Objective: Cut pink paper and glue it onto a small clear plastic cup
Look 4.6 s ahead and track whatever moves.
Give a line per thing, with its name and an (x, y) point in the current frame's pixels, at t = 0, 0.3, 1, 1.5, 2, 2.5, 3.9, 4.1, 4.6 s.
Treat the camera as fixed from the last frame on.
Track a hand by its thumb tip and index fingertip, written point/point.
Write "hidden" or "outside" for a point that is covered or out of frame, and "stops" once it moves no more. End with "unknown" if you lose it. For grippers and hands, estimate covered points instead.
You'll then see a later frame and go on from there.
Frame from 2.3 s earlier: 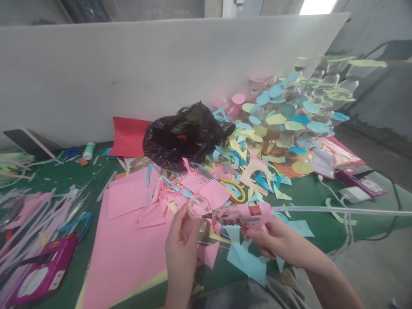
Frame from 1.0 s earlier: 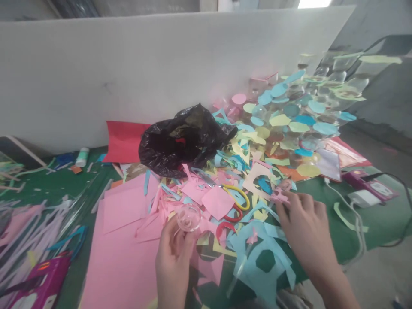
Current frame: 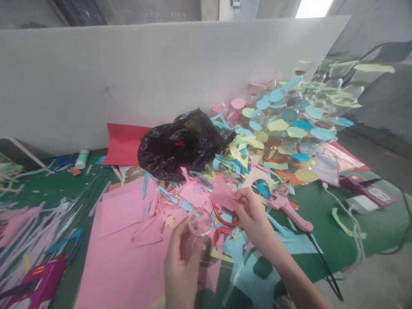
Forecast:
small clear plastic cup: (200, 224) (206, 224) hidden hidden (179, 242) (178, 249) (179, 256) (179, 257) (164, 272)
small pink paper piece: (223, 195) (218, 201) (205, 216) (212, 224) (184, 245) (184, 250) (184, 256) (184, 256) (172, 268)
red and yellow handled scissors: (227, 209) (227, 209) (227, 209) (227, 209) (227, 209) (227, 209) (224, 208) (223, 207) (218, 203)
left hand: (199, 233)/(188, 220) (205, 231)/(195, 219) (206, 232)/(200, 219) (205, 231)/(198, 221) (178, 253)/(168, 238) (180, 252)/(182, 240) (180, 260)/(182, 250) (180, 260)/(178, 246) (168, 283)/(159, 263)
right hand: (235, 199)/(233, 202) (227, 207)/(214, 195) (213, 240)/(198, 214) (221, 245)/(217, 202) (264, 212)/(250, 193) (274, 214)/(257, 198) (229, 205)/(230, 204) (225, 208)/(228, 201) (224, 206)/(228, 201)

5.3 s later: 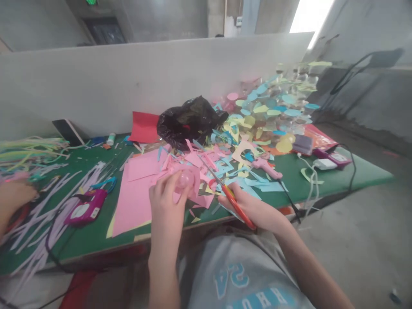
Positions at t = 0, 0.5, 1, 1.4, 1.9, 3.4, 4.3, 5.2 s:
small clear plastic cup: (184, 180) (180, 184) (183, 184) (184, 185) (187, 189) (188, 188) (190, 186) (192, 190)
small pink paper piece: (189, 181) (185, 184) (187, 184) (188, 185) (192, 190) (192, 190) stops
red and yellow handled scissors: (223, 188) (221, 198) (220, 198) (219, 197) hidden (217, 196) stops
left hand: (186, 186)/(182, 175) (185, 186)/(176, 177) (189, 187)/(179, 177) (190, 187)/(181, 177) (192, 189)/(185, 178) (191, 192)/(188, 180) (188, 193)/(188, 178) (190, 197)/(192, 182)
right hand: (219, 204)/(230, 209) (219, 213)/(225, 222) (216, 211)/(230, 213) (213, 208)/(228, 211) unknown

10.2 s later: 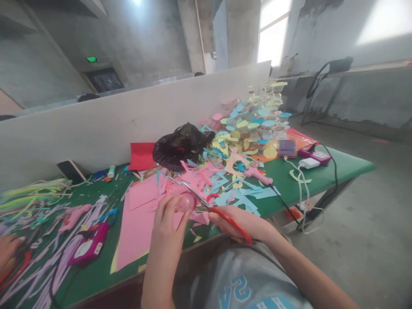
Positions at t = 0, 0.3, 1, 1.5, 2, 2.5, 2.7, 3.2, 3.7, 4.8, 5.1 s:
left hand: (186, 208)/(184, 198) (185, 211)/(185, 199) (184, 205)/(182, 195) (180, 207)/(179, 196) (186, 207)/(189, 195) (186, 209)/(189, 198) (187, 210)/(191, 199) (191, 211)/(198, 201) (192, 215)/(200, 206) (191, 214)/(200, 206) (189, 211)/(197, 202)
right hand: (205, 218)/(220, 227) (207, 219)/(222, 224) (203, 219)/(217, 228) (201, 219)/(215, 231) (204, 218)/(217, 227) (203, 220)/(217, 226) (204, 219)/(217, 225) (209, 215)/(222, 224) (211, 218)/(227, 228) stops

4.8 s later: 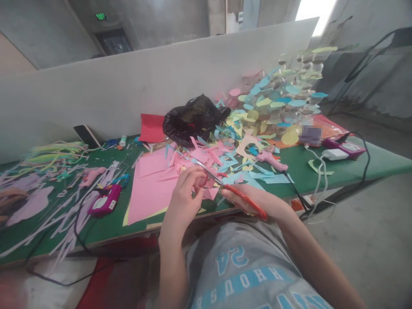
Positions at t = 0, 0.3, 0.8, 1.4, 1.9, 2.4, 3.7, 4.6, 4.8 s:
small clear plastic cup: (199, 179) (198, 179) (199, 174) (194, 172) (180, 151) (181, 152) (201, 155) (195, 156) (195, 168)
small pink paper piece: (200, 178) (199, 178) (200, 173) (195, 172) (181, 151) (182, 152) (202, 155) (196, 156) (196, 168)
red and yellow handled scissors: (223, 185) (223, 183) (227, 181) (231, 176) (216, 151) (215, 155) stops
left hand: (196, 186)/(207, 180) (195, 184)/(204, 175) (201, 177)/(199, 165) (194, 175)/(191, 166) (184, 148)/(181, 145) (187, 150)/(184, 147) (198, 162)/(201, 154) (197, 159)/(191, 150) (198, 168)/(193, 160)
right hand: (218, 193)/(233, 205) (216, 193)/(232, 204) (218, 188)/(234, 203) (220, 183)/(239, 194) (213, 158)/(221, 160) (202, 153)/(200, 151) (207, 138)/(191, 148) (208, 139)/(195, 145) (208, 143)/(200, 142)

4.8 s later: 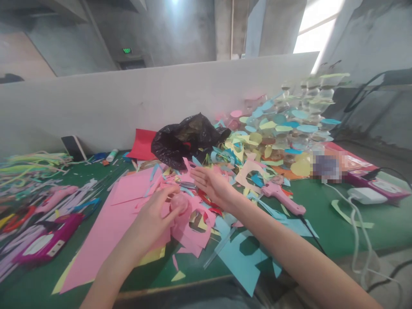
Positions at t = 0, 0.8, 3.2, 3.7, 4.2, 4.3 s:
pink hot glue gun: (279, 193) (279, 193) (272, 185) (297, 176) (271, 192) (278, 194)
small clear plastic cup: (179, 204) (179, 215) (189, 214) (189, 214) (192, 218) (198, 221)
small pink paper piece: (180, 203) (181, 215) (189, 216) (189, 216) (192, 218) (198, 221)
left hand: (183, 204)/(180, 191) (184, 219)/(183, 208) unknown
right hand: (201, 169)/(192, 167) (200, 166)/(199, 180) (282, 200)/(280, 183) (283, 182)/(285, 191) (254, 203)/(267, 224) (261, 204)/(284, 237)

